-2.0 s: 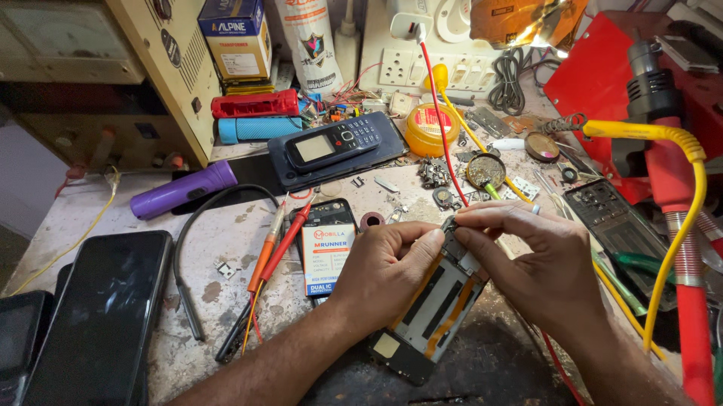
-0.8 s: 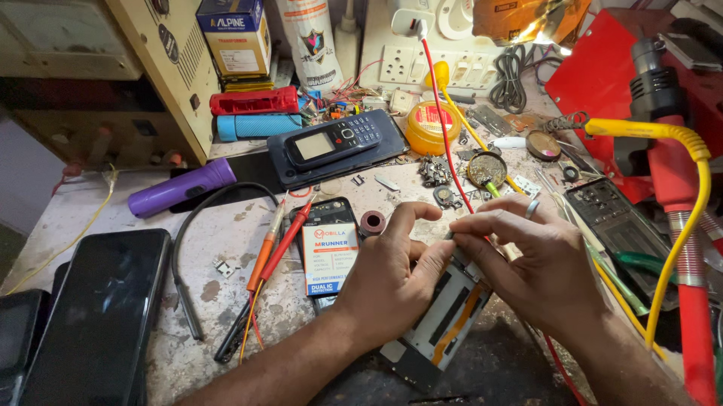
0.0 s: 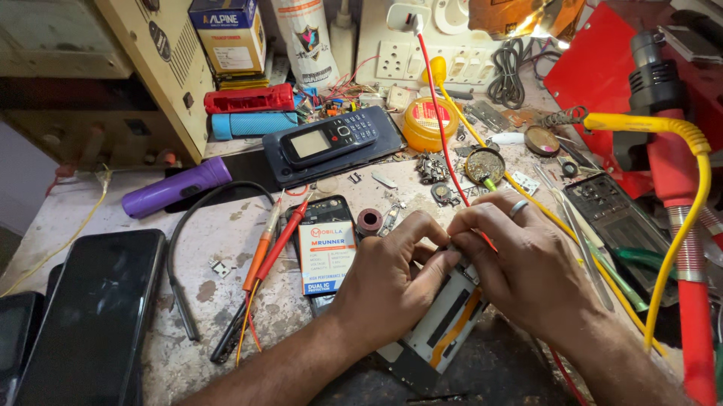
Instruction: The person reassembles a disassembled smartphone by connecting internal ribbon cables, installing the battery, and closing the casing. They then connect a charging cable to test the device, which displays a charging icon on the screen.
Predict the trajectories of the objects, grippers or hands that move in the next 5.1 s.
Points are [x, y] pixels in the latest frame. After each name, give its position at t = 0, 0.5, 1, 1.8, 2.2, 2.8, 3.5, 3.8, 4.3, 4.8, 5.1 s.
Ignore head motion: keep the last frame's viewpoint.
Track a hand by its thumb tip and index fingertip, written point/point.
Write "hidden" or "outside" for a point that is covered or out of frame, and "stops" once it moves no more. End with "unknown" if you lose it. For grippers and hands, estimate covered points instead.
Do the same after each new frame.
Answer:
left hand: [452, 257]/[444, 244] [449, 264]/[433, 239] [449, 252]/[434, 248] [456, 260]/[439, 253] [455, 264]/[438, 260] [452, 259]/[434, 249] [442, 243]/[445, 221] [435, 241]/[441, 234] [438, 240]/[436, 243] [437, 244]/[435, 250] [438, 246]/[435, 251]
right hand: [462, 238]/[461, 230] [459, 243]/[455, 233] [478, 224]/[472, 205] [461, 232]/[462, 229] [464, 238]/[459, 210] [467, 245]/[460, 207] [464, 244]/[462, 216] [459, 239]/[460, 209] [456, 248]/[460, 208] stops

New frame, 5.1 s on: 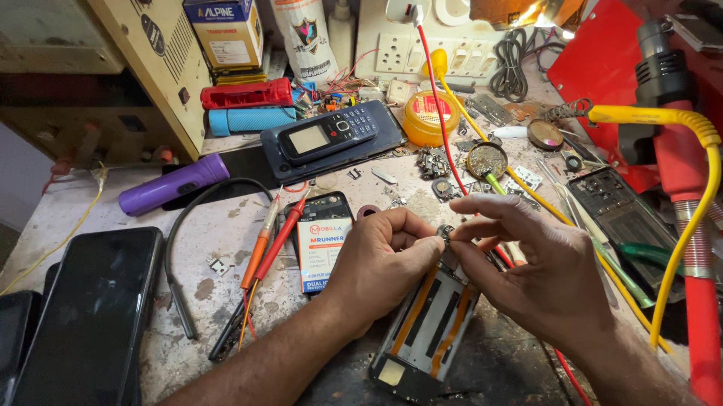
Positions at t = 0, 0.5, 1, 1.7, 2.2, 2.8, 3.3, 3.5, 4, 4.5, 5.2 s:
opened smartphone with orange ribbon cables: [432, 318] [432, 319] [434, 320] [440, 318] [444, 312] [449, 310] [447, 311] [447, 311] [446, 312] [444, 315] [442, 316]
right hand: [458, 248]/[459, 203] [459, 251]/[457, 202] [459, 252]/[455, 201] [461, 250]/[467, 194] [467, 237]/[468, 199] [465, 238]/[465, 203] [462, 242]/[458, 229] [462, 239]/[456, 220] [460, 235]/[458, 225] [459, 243]/[457, 231] [461, 246]/[459, 236]

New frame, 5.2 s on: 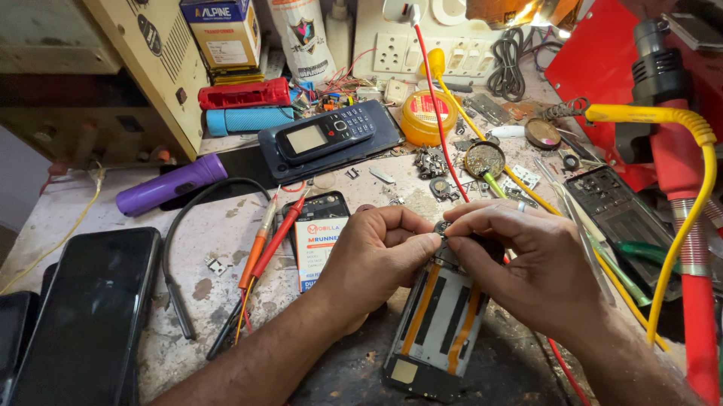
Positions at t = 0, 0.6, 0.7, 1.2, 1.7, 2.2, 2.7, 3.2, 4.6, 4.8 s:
right hand: [458, 245]/[456, 235] [457, 245]/[455, 235] [457, 244]/[457, 235] [455, 245]/[454, 240] [457, 241]/[449, 216] [462, 237]/[455, 214] stops

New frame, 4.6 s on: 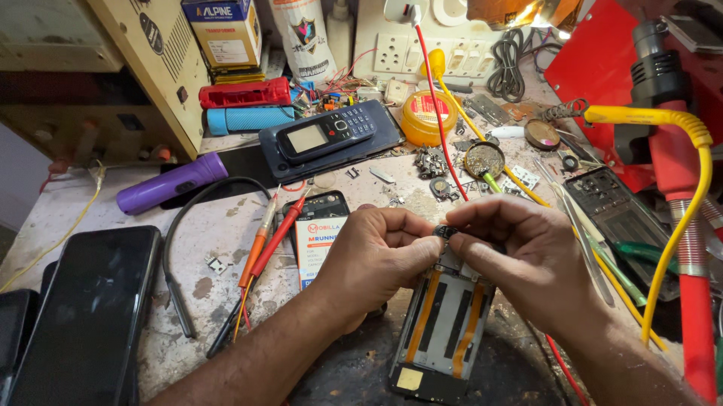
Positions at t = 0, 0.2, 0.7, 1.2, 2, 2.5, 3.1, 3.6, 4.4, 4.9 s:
opened smartphone with orange ribbon cables: [445, 318] [447, 318] [447, 319] [447, 318] [422, 300] [413, 315] [423, 310] [442, 318] stops
black tweezers: hidden hidden hidden hidden [504, 268] [504, 268] [507, 257] [514, 216] [528, 228] [521, 228]
left hand: [438, 247]/[442, 244] [439, 246]/[444, 245] [443, 245]/[440, 243] [445, 244]/[443, 243] [436, 229]/[440, 227] [448, 280]/[432, 247] [464, 364]/[427, 256] [467, 348]/[436, 281] [474, 355]/[443, 263] [478, 343]/[439, 279]
right hand: [459, 243]/[452, 222] [459, 243]/[455, 217] [460, 243]/[454, 206] [461, 241]/[463, 202] [542, 195]/[545, 183] [538, 231]/[549, 226] [494, 280]/[517, 260] [503, 225]/[506, 221] [489, 258]/[494, 239] [487, 259]/[492, 240]

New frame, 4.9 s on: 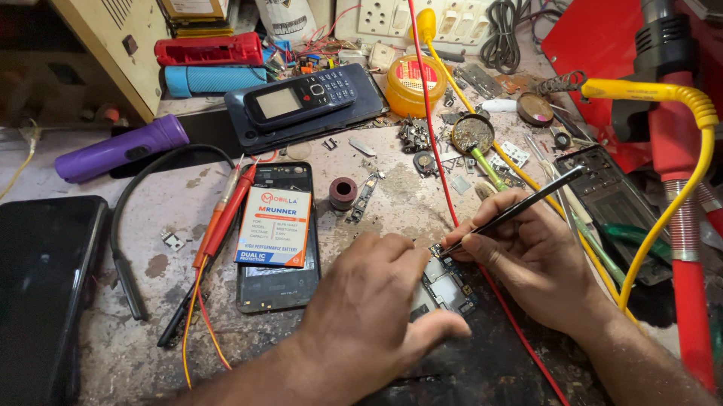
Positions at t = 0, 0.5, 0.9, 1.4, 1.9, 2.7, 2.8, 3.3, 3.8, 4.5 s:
opened smartphone with orange ribbon cables: [420, 308] [419, 318] [413, 319] [407, 322] stops
left hand: [459, 335]/[420, 264] [436, 300]/[431, 258] [436, 298]/[432, 256] [436, 300]/[419, 251] [438, 300]/[416, 255] [437, 299]/[428, 254] [436, 300]/[433, 255] [438, 302]/[430, 267] [436, 303]/[435, 267] [437, 306]/[448, 251]

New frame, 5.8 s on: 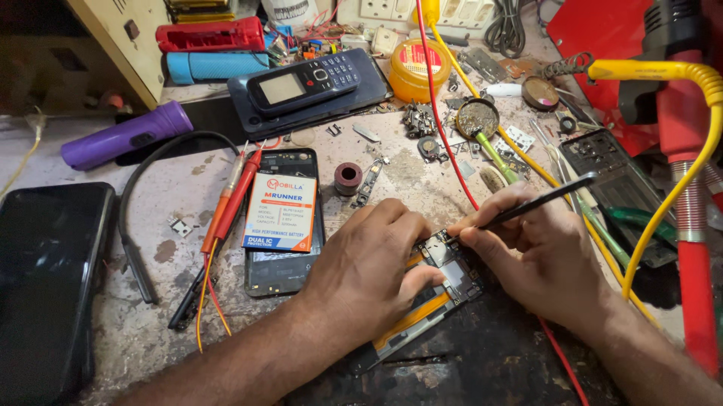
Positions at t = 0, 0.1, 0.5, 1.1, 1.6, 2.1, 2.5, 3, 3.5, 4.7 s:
opened smartphone with orange ribbon cables: [413, 303] [414, 304] [415, 304] [415, 303] [415, 302] [416, 302] [428, 289] [428, 276] [413, 267] [428, 288]
black tweezers: [524, 208] [523, 201] [523, 197] [521, 194] [526, 209] [538, 193] [502, 196] [460, 200] stops
left hand: [442, 279]/[425, 237] [442, 280]/[425, 237] [444, 280]/[426, 238] [443, 282]/[432, 247] [442, 279]/[431, 245] [441, 282]/[434, 249] [473, 341]/[414, 240] [459, 306]/[412, 228] [446, 298]/[389, 215] [427, 227]/[421, 235]
right hand: [470, 237]/[479, 220] [471, 233]/[481, 217] [480, 228]/[490, 211] [477, 231]/[488, 211] [470, 239]/[479, 223] [482, 221]/[488, 204] [487, 229]/[482, 188] [479, 235]/[472, 187] [471, 228]/[478, 206] [464, 235]/[465, 191]

